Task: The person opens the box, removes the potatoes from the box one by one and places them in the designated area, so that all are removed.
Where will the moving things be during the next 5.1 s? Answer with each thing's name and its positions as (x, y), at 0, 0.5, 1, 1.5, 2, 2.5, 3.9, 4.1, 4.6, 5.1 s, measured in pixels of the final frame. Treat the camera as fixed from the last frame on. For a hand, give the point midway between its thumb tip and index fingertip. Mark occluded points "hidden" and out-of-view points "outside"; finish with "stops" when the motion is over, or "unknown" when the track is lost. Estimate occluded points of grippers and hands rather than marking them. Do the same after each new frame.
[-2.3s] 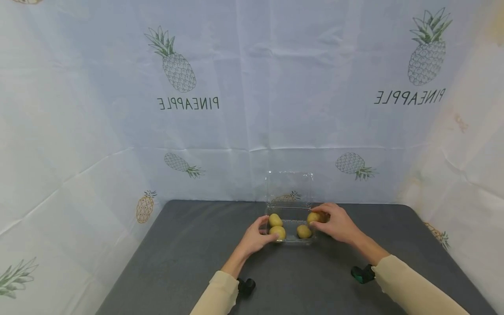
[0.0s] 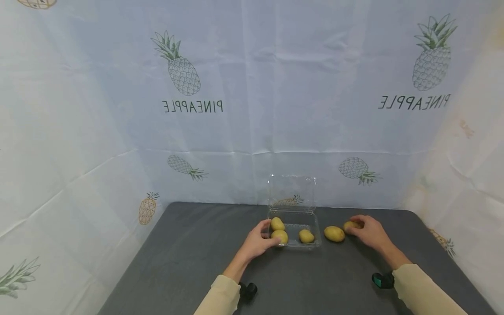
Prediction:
small yellow potato: (306, 236) (306, 236) (306, 236) (306, 236) (306, 236) (306, 236) (305, 234) (306, 233) (310, 227) (320, 225)
right hand: (351, 227) (347, 224) (339, 224) (327, 229) (316, 233) (308, 235) (302, 235) (303, 234) (308, 228) (318, 225)

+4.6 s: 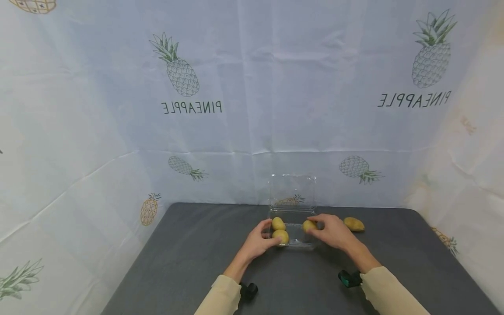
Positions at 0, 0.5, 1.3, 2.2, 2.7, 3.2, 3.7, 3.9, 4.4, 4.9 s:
small yellow potato: (310, 227) (320, 224) (341, 228) (356, 233) stops
right hand: (309, 228) (318, 225) (339, 229) (356, 234) (356, 236) (357, 234) (340, 226) (333, 224) (316, 225) (303, 228)

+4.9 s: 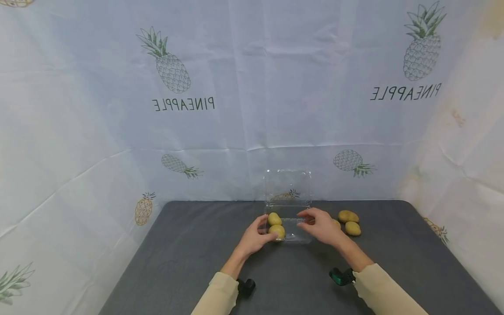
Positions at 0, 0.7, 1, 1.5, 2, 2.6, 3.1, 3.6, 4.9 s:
large round yellow potato: (276, 232) (276, 232) (276, 232) (276, 232) (277, 231) (281, 228) (288, 228) (298, 228) (325, 233)
right hand: (298, 223) (284, 225) (280, 227) (276, 230) (274, 231) (279, 229) (285, 229) (295, 229) (325, 233)

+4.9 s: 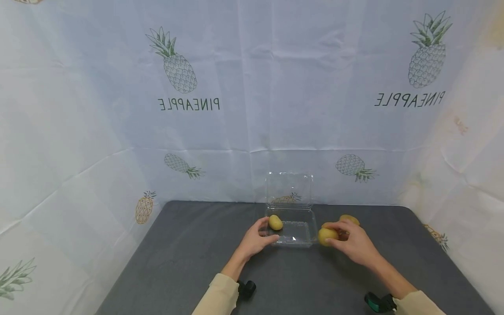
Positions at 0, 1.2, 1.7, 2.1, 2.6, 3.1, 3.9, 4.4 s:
large round yellow potato: (328, 236) (345, 247) stops
right hand: (327, 237) (343, 248) (346, 248) (346, 241) (331, 231) (312, 227) (288, 222) (281, 220)

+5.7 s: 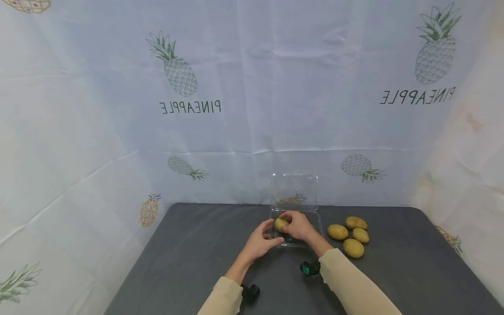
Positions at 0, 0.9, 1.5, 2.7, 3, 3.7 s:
pale yellow oval potato: (282, 225) (293, 228) (304, 232) (349, 237) (360, 233) (374, 230)
right hand: (280, 226) (291, 229) (304, 234) (348, 238) (361, 234) (374, 232)

